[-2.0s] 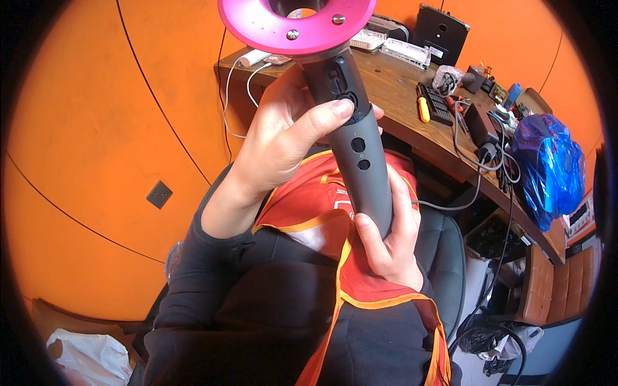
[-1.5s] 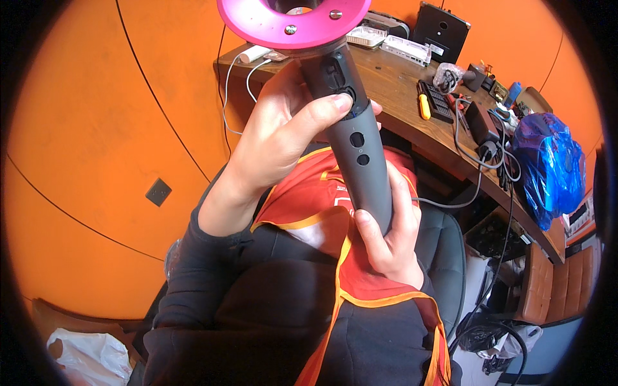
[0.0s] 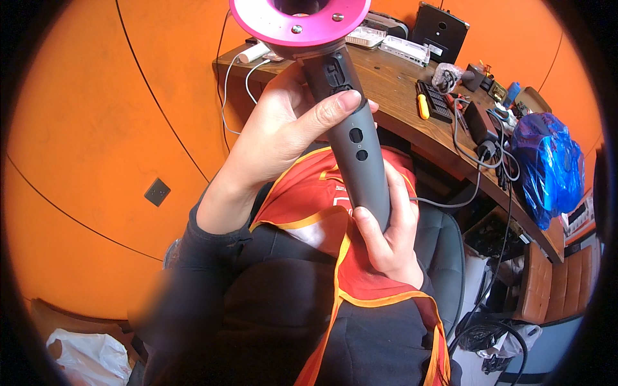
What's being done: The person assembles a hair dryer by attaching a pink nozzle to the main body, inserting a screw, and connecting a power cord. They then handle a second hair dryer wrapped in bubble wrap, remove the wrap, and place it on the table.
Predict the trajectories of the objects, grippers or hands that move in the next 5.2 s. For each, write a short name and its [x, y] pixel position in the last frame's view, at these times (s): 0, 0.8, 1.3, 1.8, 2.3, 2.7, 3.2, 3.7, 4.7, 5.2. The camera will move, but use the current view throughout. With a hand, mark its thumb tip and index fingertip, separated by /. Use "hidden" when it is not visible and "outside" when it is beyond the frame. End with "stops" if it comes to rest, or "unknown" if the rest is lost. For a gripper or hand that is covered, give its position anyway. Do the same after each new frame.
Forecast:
hair dryer with pink ring: [331, 73] [327, 73] [339, 71] [343, 75] [347, 52] [353, 48] [358, 34] [370, 51] [378, 58] [355, 38]
gray handle sleeve: [362, 164] [349, 151] [348, 122] [357, 105] [362, 86] [366, 73] [369, 59] [371, 67] [381, 72] [373, 82]
left hand: [357, 90]/[346, 71] [338, 86]/[341, 84] [341, 73]/[343, 77] [346, 71]/[343, 81] [364, 57]/[359, 68] [367, 50]/[359, 62] [362, 28]/[358, 41] [369, 51]/[374, 56] [382, 52]/[387, 65] [353, 20]/[363, 33]
right hand: [352, 211]/[375, 158] [344, 190]/[361, 144] [405, 154]/[403, 143] [412, 124]/[411, 112] [396, 106]/[397, 91] [405, 100]/[405, 89] [398, 91]/[400, 75] [367, 70]/[370, 75] [373, 80]/[376, 82] [366, 85]/[367, 80]

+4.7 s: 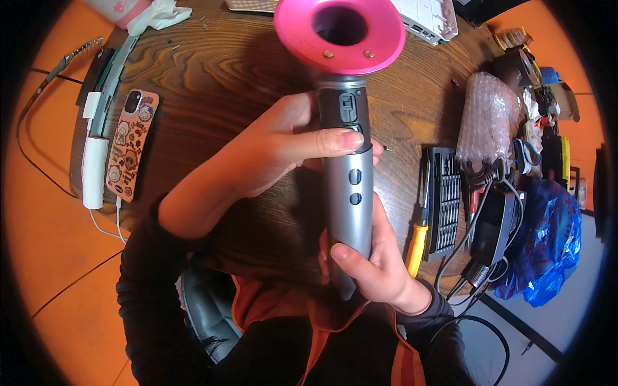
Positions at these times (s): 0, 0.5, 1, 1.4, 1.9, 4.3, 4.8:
hair dryer with pink ring: [343, 106] [253, 79] [248, 74] [244, 80] [247, 81] [254, 60] [256, 67]
gray handle sleeve: [350, 207] [327, 239] [339, 224] [343, 235] [353, 242] [317, 271] [319, 271]
left hand: [359, 141]/[366, 123] [225, 2]/[282, 26] outside/[251, 11] outside/[239, 4] unknown
right hand: [328, 250]/[335, 197] [312, 291]/[314, 217] [317, 279]/[330, 204] [322, 255]/[336, 203] [324, 261]/[334, 204] unknown

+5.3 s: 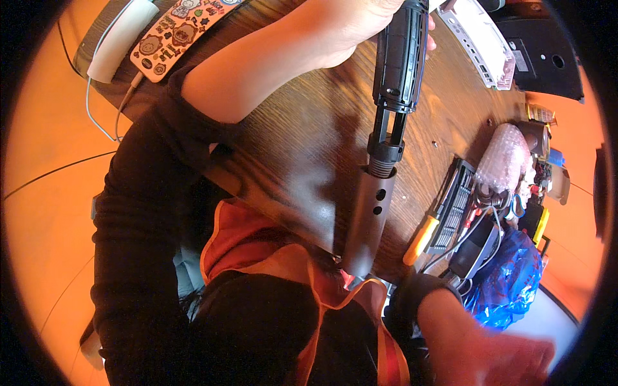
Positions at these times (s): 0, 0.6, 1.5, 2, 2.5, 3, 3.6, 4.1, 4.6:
hair dryer with pink ring: [402, 43] [404, 12] [398, 41] [406, 49] [391, 43] [333, 31] [320, 27] [342, 28] [358, 39]
gray handle sleeve: [370, 220] [362, 224] [370, 234] [376, 232] [369, 233] [339, 234] [324, 237] [363, 222] [373, 249]
left hand: outside/[432, 2] outside/[421, 9] outside outside outside outside outside outside outside

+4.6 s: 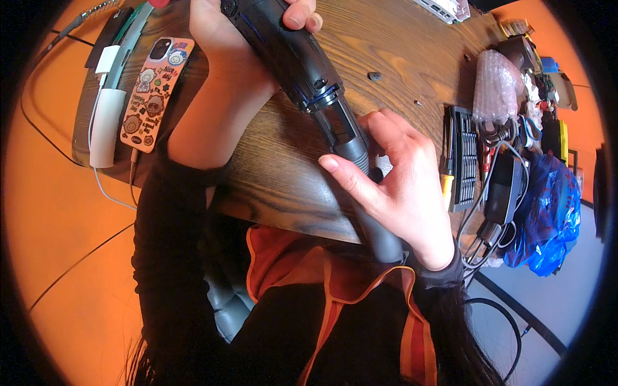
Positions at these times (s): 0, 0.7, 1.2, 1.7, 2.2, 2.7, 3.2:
hair dryer with pink ring: [285, 48] [379, 28] [395, 39] [389, 37] [384, 35] [380, 31] [375, 31]
gray handle sleeve: [380, 230] [397, 210] [400, 232] [403, 226] [396, 229] [372, 222] [368, 222]
left hand: outside outside/[408, 6] [401, 119]/[394, 24] [409, 106]/[388, 23] [410, 101]/[380, 17] [407, 114]/[359, 13] [409, 108]/[356, 8]
right hand: [332, 166]/[363, 142] [432, 106]/[371, 129] [469, 110]/[402, 170] [437, 90]/[411, 164] [422, 99]/[402, 152] [450, 166]/[375, 186] [444, 213]/[357, 170]

